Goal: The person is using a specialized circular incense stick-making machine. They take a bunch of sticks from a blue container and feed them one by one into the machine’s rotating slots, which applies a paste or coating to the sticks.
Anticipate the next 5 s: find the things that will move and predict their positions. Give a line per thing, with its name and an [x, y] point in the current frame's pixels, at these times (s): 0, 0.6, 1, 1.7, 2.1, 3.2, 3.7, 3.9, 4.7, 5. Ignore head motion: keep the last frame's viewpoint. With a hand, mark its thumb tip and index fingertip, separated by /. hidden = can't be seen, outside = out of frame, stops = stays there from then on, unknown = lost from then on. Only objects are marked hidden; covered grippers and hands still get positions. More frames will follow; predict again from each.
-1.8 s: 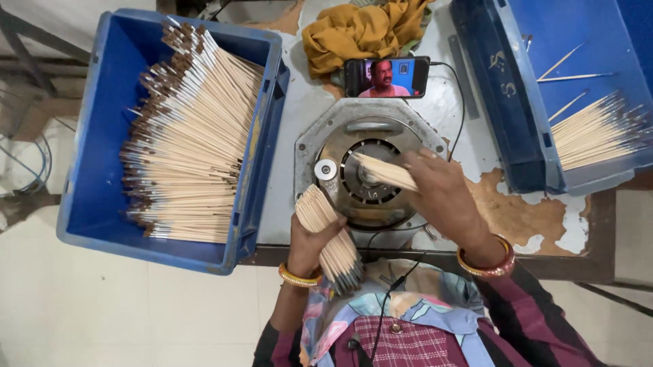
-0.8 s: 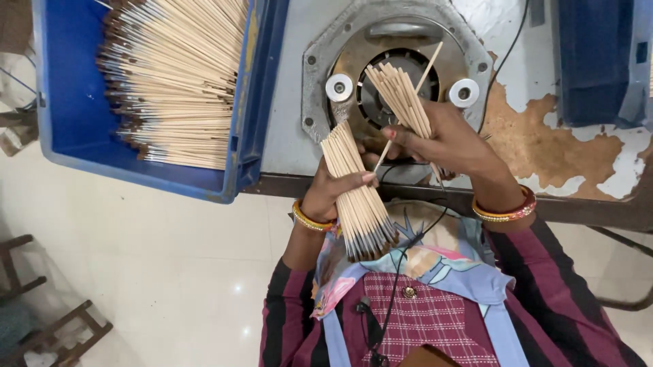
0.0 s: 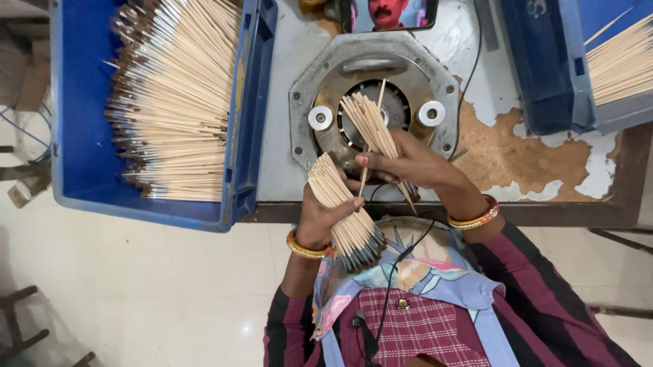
large bundle of wooden paintbrushes: [344, 214] [328, 227] [323, 225] [308, 194] [323, 211] [323, 208] [327, 207] [328, 208] [323, 215] [327, 196]
small bunch of wooden paintbrushes: [379, 142] [413, 183] [607, 60] hidden hidden hidden hidden hidden hidden hidden
small bunch of wooden paintbrushes: hidden hidden hidden [417, 86] [386, 118] [381, 113] [375, 118] [371, 120] [370, 120] [353, 178]
left hand: [360, 204]/[345, 178] [319, 196]/[325, 192] [324, 205]/[320, 190] [316, 175]/[311, 169] [319, 189]/[319, 179] [330, 193]/[324, 180] [329, 187]/[326, 175] [333, 191]/[328, 180] [320, 189]/[319, 180] [343, 196]/[338, 170]
right hand: [361, 160]/[371, 166] [410, 197]/[408, 184] [603, 79]/[599, 75] [417, 91]/[416, 94] [385, 123]/[379, 117] [361, 139]/[358, 129] [384, 122]/[378, 106] [373, 125]/[371, 118] [379, 122]/[373, 110] [373, 176]/[362, 159]

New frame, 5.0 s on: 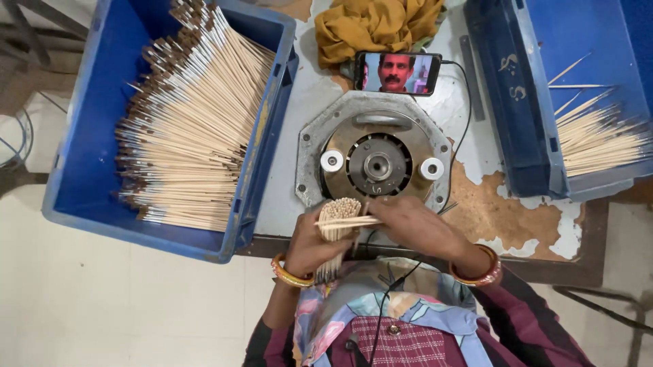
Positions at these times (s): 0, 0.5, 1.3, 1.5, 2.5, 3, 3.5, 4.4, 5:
large bundle of wooden paintbrushes: [335, 236] [324, 253] [328, 249] [332, 239] [329, 237] [330, 245] [335, 249] [325, 249] [327, 236]
small bunch of wooden paintbrushes: [362, 221] [376, 169] [379, 167] [354, 222] [408, 191] [380, 168] [377, 171] [380, 167] [401, 160]
left hand: [350, 238]/[348, 212] [330, 231]/[326, 220] [332, 230]/[330, 219] [350, 233]/[346, 209] [348, 229]/[340, 208] [336, 232]/[331, 217] [335, 220]/[334, 210] [325, 223]/[327, 218] [342, 227]/[338, 212]
right hand: [382, 221]/[373, 204] [387, 170]/[384, 160] [389, 168]/[382, 159] [367, 217]/[367, 205] [397, 200]/[392, 188] [384, 180]/[379, 168] [396, 172]/[389, 155] [392, 171]/[387, 153] [398, 178]/[396, 169]

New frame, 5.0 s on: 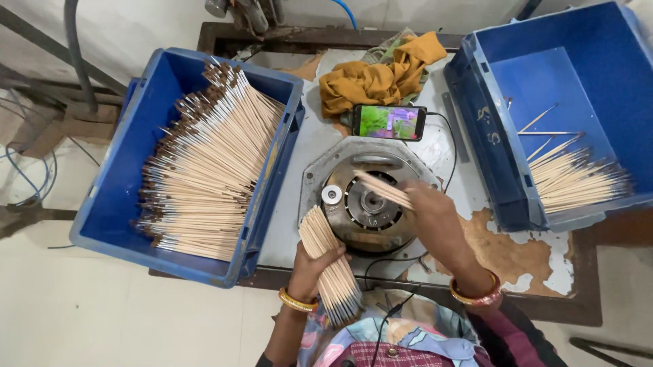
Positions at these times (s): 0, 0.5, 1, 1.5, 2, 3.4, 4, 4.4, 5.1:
large bundle of wooden paintbrushes: [331, 265] [333, 277] [335, 278] [337, 266] [331, 281] [329, 260] [331, 278] [329, 258] [335, 266]
small bunch of wooden paintbrushes: [396, 196] [376, 215] [373, 203] [370, 240] [376, 204] [414, 225] [384, 200] [411, 201] [356, 252]
left hand: [345, 257]/[341, 243] [340, 259]/[335, 247] [334, 255]/[335, 250] [355, 265]/[352, 246] [337, 264]/[333, 254] [344, 253]/[340, 241] [339, 263]/[333, 255] [344, 252]/[337, 241] [352, 264]/[347, 244]
right hand: [394, 211]/[392, 203] [372, 226]/[366, 213] [390, 208]/[382, 190] [382, 245]/[376, 231] [387, 208]/[379, 196] [401, 242]/[396, 225] [383, 215]/[381, 203] [399, 224]/[400, 207] [372, 251]/[367, 239]

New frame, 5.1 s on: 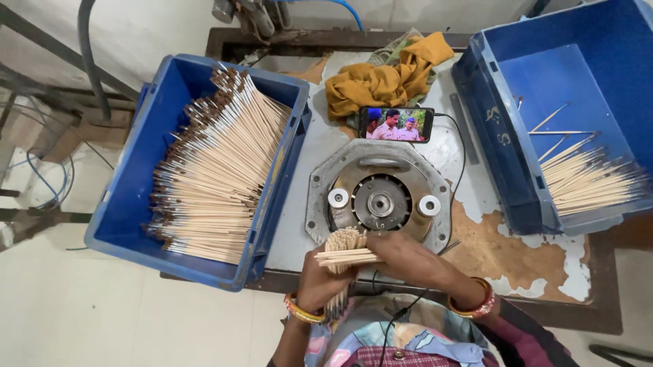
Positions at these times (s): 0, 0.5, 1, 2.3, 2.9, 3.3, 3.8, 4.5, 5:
large bundle of wooden paintbrushes: [341, 270] [333, 284] [338, 273] [331, 280] [337, 283] [338, 280] [331, 279] [344, 279] [336, 268]
small bunch of wooden paintbrushes: [362, 256] [379, 209] [411, 220] [379, 204] [382, 212] [370, 238] [381, 209] [386, 208] [364, 247]
left hand: [358, 268]/[353, 247] [338, 267]/[339, 261] [356, 263]/[350, 252] [339, 266]/[336, 257] [338, 256]/[339, 251] [351, 264]/[348, 252] [341, 264]/[337, 256] [348, 258]/[346, 251] [351, 262]/[343, 241]
right hand: [378, 254]/[373, 242] [393, 213]/[385, 194] [397, 235]/[393, 216] [392, 211]/[386, 193] [401, 213]/[391, 193] [380, 242]/[374, 223] [394, 214]/[387, 196] [398, 212]/[392, 196] [374, 246]/[369, 233]

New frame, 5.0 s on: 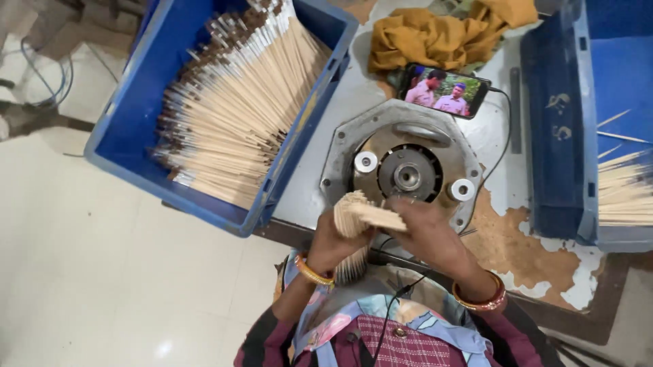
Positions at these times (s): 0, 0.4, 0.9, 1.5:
large bundle of wooden paintbrushes: [352, 234] [347, 249] [362, 231] [354, 245]
small bunch of wooden paintbrushes: [388, 219] [411, 182] [391, 227] [419, 175]
left hand: [370, 231]/[364, 208] [356, 221]/[355, 212] [377, 241]/[377, 220] [363, 232]/[361, 222]
right hand: [398, 221]/[396, 206] [419, 190]/[420, 166] [406, 230]/[397, 205] [427, 187]/[427, 164]

